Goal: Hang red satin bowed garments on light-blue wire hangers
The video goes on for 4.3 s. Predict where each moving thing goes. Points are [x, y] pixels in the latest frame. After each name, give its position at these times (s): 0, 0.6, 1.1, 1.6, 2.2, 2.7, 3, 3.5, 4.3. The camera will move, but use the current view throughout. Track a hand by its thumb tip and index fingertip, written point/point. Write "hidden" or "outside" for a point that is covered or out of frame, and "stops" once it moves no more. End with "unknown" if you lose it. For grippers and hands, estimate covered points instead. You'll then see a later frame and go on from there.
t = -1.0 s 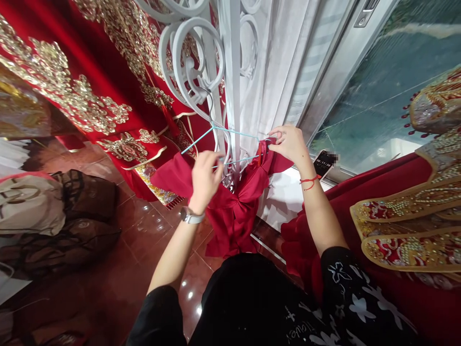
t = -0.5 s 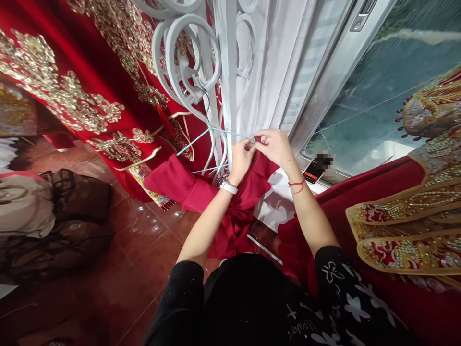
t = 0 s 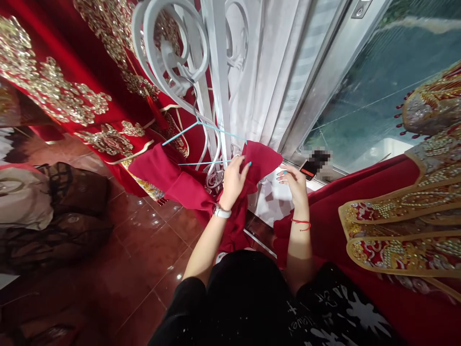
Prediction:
red satin bowed dress: [216, 199] [221, 207] [216, 205] [215, 207] [212, 201] [217, 219] [218, 225] [222, 226] [218, 227]
light-blue wire hanger: [205, 143] [206, 145] [203, 144] [200, 147] [196, 154] [190, 151] [190, 151] [190, 151] [187, 154]
left hand: [251, 165]/[249, 161] [174, 171]/[170, 162] [163, 164]/[158, 147] [162, 163]/[156, 147] [136, 157]/[130, 143] [154, 194]/[155, 187] [158, 206]/[160, 200] [170, 209]/[173, 204] [165, 226]/[167, 231]
right hand: [284, 175]/[281, 170] [271, 174]/[274, 163] [253, 152]/[246, 139] [259, 151]/[251, 142] [272, 141]/[266, 146] [265, 174]/[265, 181] [261, 179]/[263, 181] [261, 177]/[264, 169] [247, 172]/[246, 172]

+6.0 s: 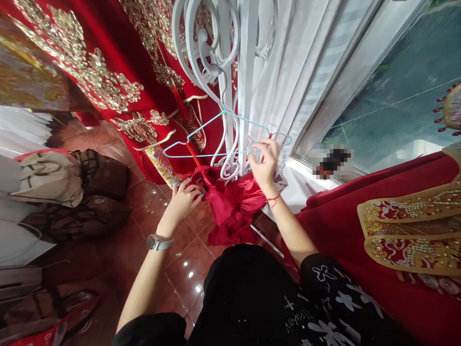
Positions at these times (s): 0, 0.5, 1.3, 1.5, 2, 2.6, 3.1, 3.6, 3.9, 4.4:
left hand: [200, 195]/[201, 197] [172, 187]/[173, 182] [194, 166]/[189, 149] [192, 173]/[182, 157] [191, 152]/[191, 150] [192, 150]/[190, 149] [192, 151]/[190, 148] [191, 161]/[175, 145] [187, 174]/[179, 164] [177, 165]/[171, 163]
right hand: [250, 150]/[245, 146] [194, 163]/[195, 167] [201, 168]/[200, 173] [200, 171]/[197, 173] [268, 189]/[270, 184] [296, 172]/[293, 175] [290, 135]/[287, 136] [275, 143]/[270, 128] [207, 159]/[200, 151] [188, 162]/[191, 160]

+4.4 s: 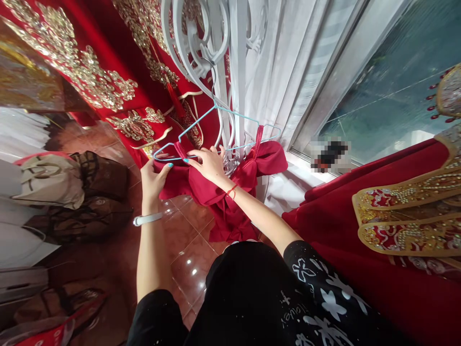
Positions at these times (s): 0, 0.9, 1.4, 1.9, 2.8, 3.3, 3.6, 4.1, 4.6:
red satin bowed dress: [227, 190] [224, 189] [226, 193] [223, 195] [232, 190] [235, 185] [235, 183] [233, 181] [227, 188]
left hand: [173, 162]/[167, 160] [174, 156]/[172, 150] [166, 162]/[166, 155] [175, 130]/[177, 135] [200, 148]/[201, 141] [263, 142]/[264, 136] [263, 141]/[268, 140] [227, 141]/[232, 135] [182, 150]/[178, 135]
right hand: [184, 158]/[187, 156] [189, 158]/[189, 160] [191, 160]/[191, 163] [189, 161]/[188, 164] [281, 160]/[278, 156] [291, 131]/[287, 141] [272, 122]/[270, 134] [285, 126]/[284, 112] [263, 135]/[260, 121]

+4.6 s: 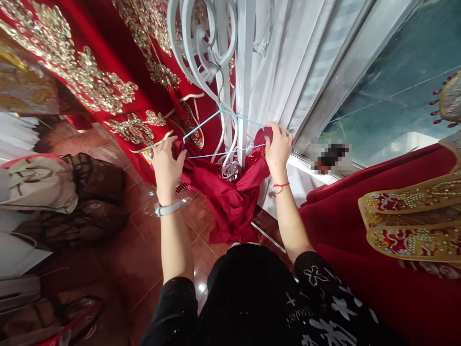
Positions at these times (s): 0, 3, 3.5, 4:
red satin bowed dress: [230, 192] [237, 210] [233, 216] [232, 214]
left hand: [184, 153]/[180, 138] [189, 215]/[189, 218] [187, 221]/[186, 223] [183, 219]/[184, 222]
right hand: [267, 138]/[264, 124] [263, 155]/[262, 153] [257, 156]/[258, 153] [258, 157]/[256, 158]

